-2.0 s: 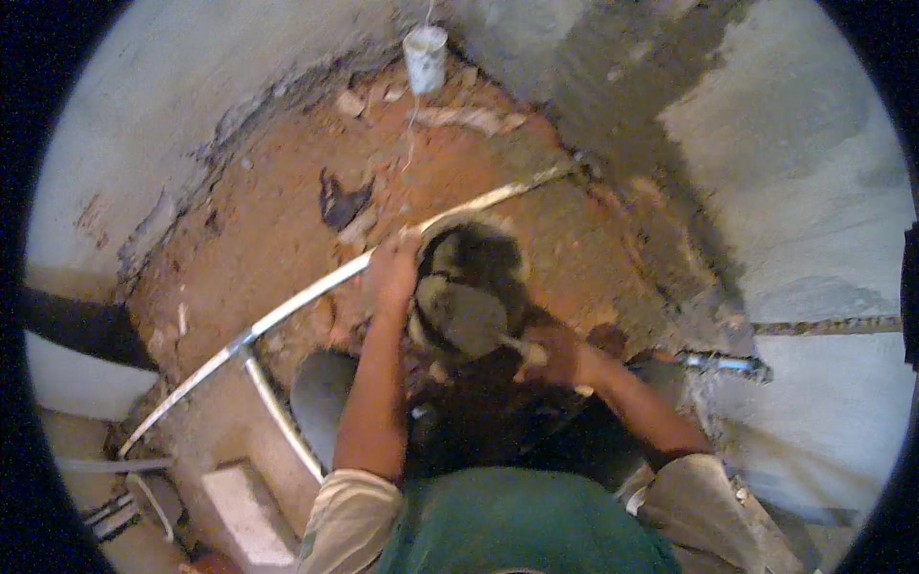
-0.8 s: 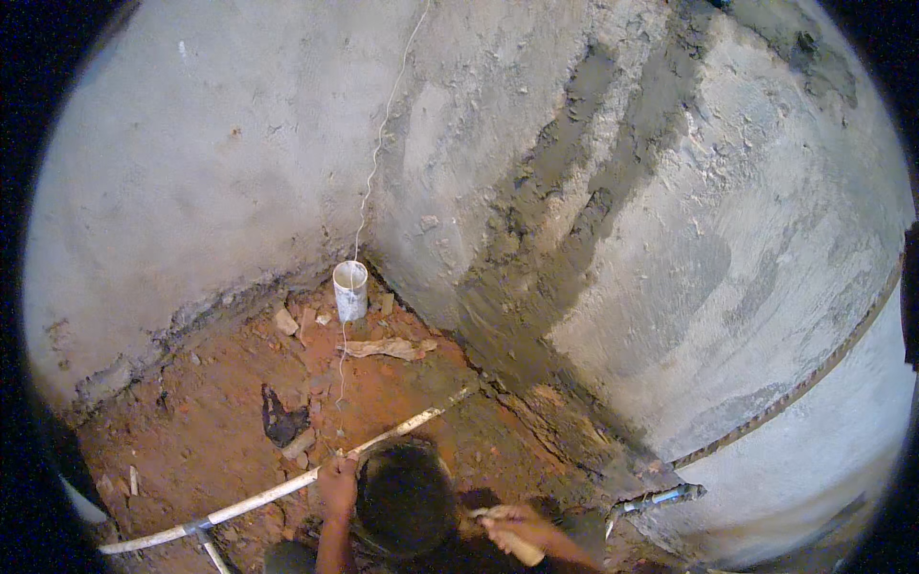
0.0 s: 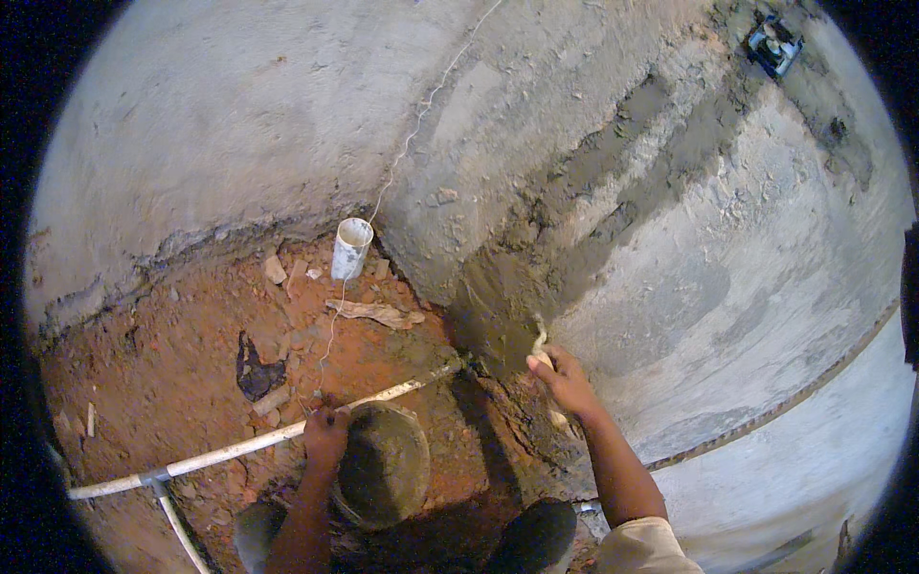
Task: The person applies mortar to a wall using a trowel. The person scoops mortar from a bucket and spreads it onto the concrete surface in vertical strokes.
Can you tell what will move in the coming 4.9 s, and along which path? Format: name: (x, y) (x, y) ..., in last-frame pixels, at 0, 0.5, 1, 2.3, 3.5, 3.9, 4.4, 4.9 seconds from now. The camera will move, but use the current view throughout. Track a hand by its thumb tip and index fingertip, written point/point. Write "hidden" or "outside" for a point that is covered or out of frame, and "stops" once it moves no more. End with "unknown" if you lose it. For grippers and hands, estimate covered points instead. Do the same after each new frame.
steel trowel with wooden handle: (523, 313) (542, 265) (509, 296) (519, 273) (431, 482) (390, 500) (413, 495) (422, 411)
left hand: (341, 411)/(336, 418) (345, 411)/(335, 415) (346, 413)/(338, 419) (350, 411)/(338, 415) (373, 421)/(364, 429) (369, 420)/(360, 427) (353, 412)/(344, 423) (348, 409)/(344, 405)
right hand: (531, 360)/(533, 355) (547, 300)/(551, 309) (524, 333)/(539, 329) (525, 305)/(542, 309) (456, 503)/(460, 497) (429, 522)/(437, 517) (448, 543)/(454, 526) (497, 471)/(500, 437)

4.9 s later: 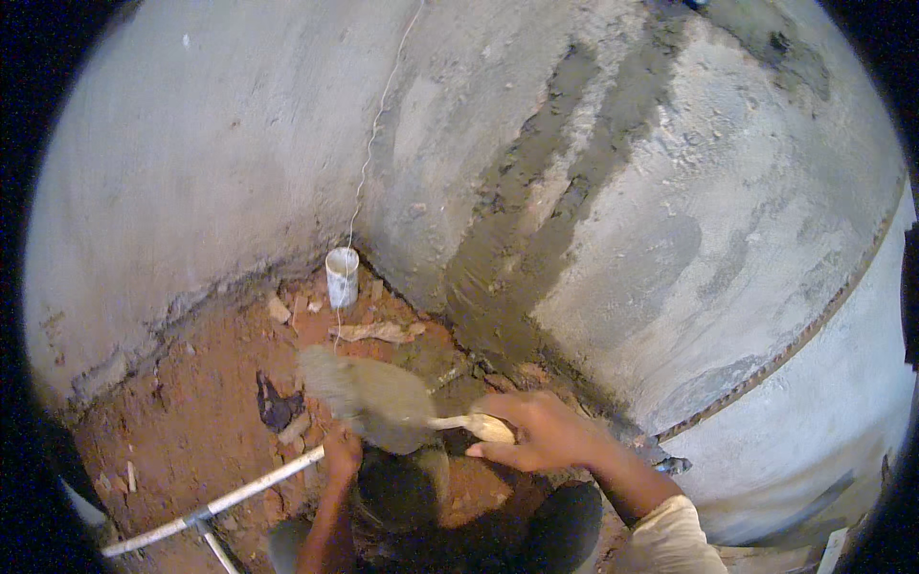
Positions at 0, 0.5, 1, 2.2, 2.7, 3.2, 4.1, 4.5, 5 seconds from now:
steel trowel with wooden handle: (398, 410) (538, 287) (470, 412) (553, 201) (509, 237) (544, 191) (431, 492) (423, 499) (400, 493)
round mortar bucket: (401, 481) (402, 475) (399, 472) (395, 471) (394, 472) (397, 471) (417, 485) (420, 486) (403, 475)
left hand: (357, 424)/(354, 421) (356, 424)/(352, 435) (360, 426)/(356, 434) (361, 424)/(356, 435) (358, 426)/(351, 429) (360, 427)/(358, 433) (390, 453)/(384, 459) (387, 448)/(378, 463) (355, 436)/(348, 456)
right hand: (475, 458)/(476, 426) (551, 336)/(544, 327) (504, 440)/(505, 451) (573, 237)/(591, 239) (515, 279)/(525, 280) (554, 233)/(573, 234) (452, 515)/(454, 511) (440, 517)/(446, 518) (418, 529)/(421, 518)

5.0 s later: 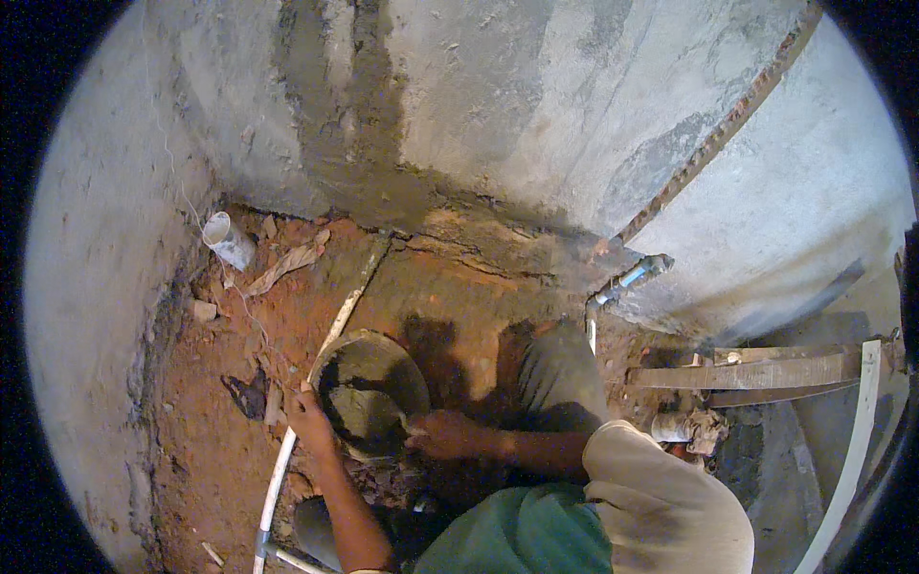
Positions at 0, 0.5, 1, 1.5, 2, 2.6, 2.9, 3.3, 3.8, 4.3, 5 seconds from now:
steel trowel with wooden handle: (378, 413) (390, 404) (391, 410) (404, 388) (406, 398) (391, 415) (391, 408) (406, 413) (389, 417) (392, 380) (148, 289)
left hand: (304, 385)/(312, 407) (305, 385)/(314, 407) (313, 380)/(319, 404) (319, 373)/(326, 394) (314, 377)/(320, 398) (309, 380)/(315, 403) (312, 376)/(319, 397) (312, 381)/(318, 390) (302, 386)/(310, 397) stops
right hand: (412, 442)/(412, 427) (425, 419)/(427, 411) (423, 432)/(423, 421) (434, 412)/(436, 403) (443, 424)/(445, 416) (426, 443)/(430, 433) (426, 428)/(427, 421) (436, 425)/(441, 416) (436, 440)/(443, 424) (446, 411)/(450, 388) (227, 226)/(213, 187)

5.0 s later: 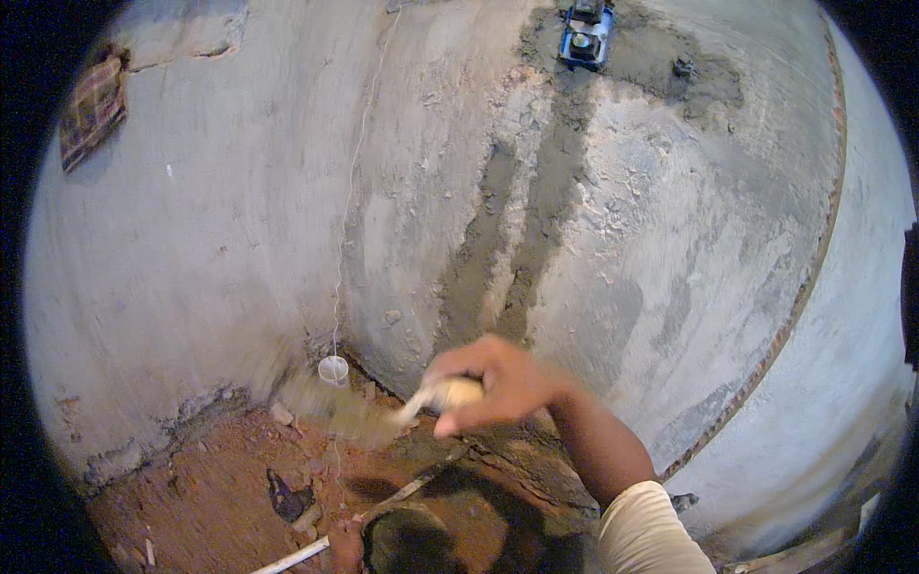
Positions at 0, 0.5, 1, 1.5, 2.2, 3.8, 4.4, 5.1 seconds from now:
steel trowel with wooden handle: (362, 413) (466, 362) (536, 324) (526, 209) (544, 150) (474, 554) (423, 569) (459, 530)
left hand: (352, 521)/(348, 529) (355, 521)/(354, 532) (360, 513)/(356, 522) (368, 515)/(366, 516) (371, 511)/(367, 520) (372, 517)/(368, 519) (366, 519)/(367, 529) (365, 515)/(362, 527)
right hand: (446, 418)/(434, 387) (489, 536)/(478, 541) (593, 365)/(586, 338) (576, 222)/(581, 214) (579, 170)/(590, 164) (501, 558)/(515, 545) outside (490, 571)/(504, 554)

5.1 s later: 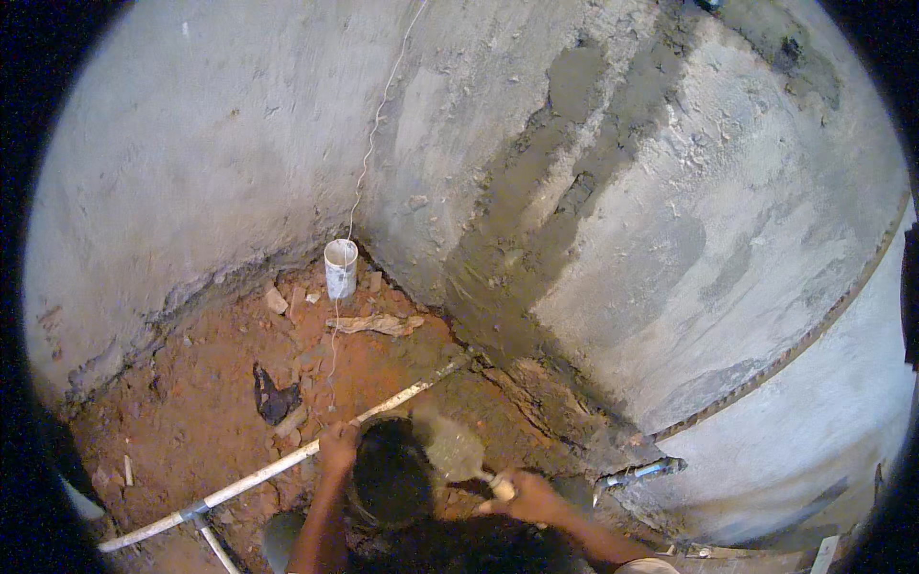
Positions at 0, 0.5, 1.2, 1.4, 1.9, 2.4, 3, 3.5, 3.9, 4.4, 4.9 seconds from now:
steel trowel with wooden handle: (458, 453) (405, 398) (520, 271) (511, 230) (542, 167) (575, 139) (529, 190) (554, 215) (565, 143) (689, 39) (591, 268)
round mortar bucket: (393, 471) (393, 473) (397, 466) (399, 464) (397, 464) (397, 466) (382, 468) (395, 466) (397, 463) (403, 448) (404, 437)
left hand: (355, 424)/(351, 436) (350, 422)/(350, 436) (354, 420)/(350, 430) (357, 416)/(357, 431) (357, 423)/(353, 427) (357, 421)/(356, 426) (342, 426)/(337, 431) (357, 423)/(356, 426) (357, 423)/(355, 423) (366, 412)/(360, 419) (371, 422)/(376, 418)
right hand: (485, 505)/(500, 486) (512, 430)/(501, 389) (553, 312)/(548, 320) (548, 273)/(539, 283) (551, 220)/(571, 215) (593, 184)/(616, 188) (536, 233)/(554, 236) (576, 263)/(594, 255) (591, 185)/(609, 186) (687, 84)/(706, 97) (486, 496)/(491, 477)

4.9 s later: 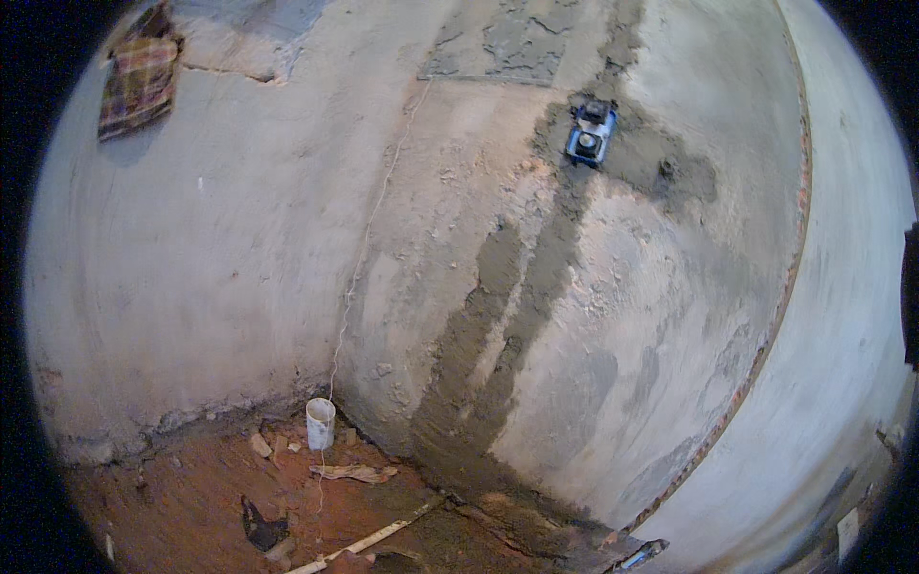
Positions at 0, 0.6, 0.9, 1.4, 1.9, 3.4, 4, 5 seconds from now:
steel trowel with wooden handle: (521, 407) outside outside outside outside outside (527, 544) (524, 501)
round mortar bucket: (391, 565) outside outside outside outside outside stops
left hand: (358, 553)/(362, 550) (390, 568)/outside (390, 570)/outside (373, 557)/(360, 567) (373, 561)/outside (360, 556)/(349, 570) (351, 551)/(342, 564) (354, 550)/(345, 565)
right hand: outside outside outside outside outside outside (546, 546)/(545, 550) (540, 527)/(550, 521)

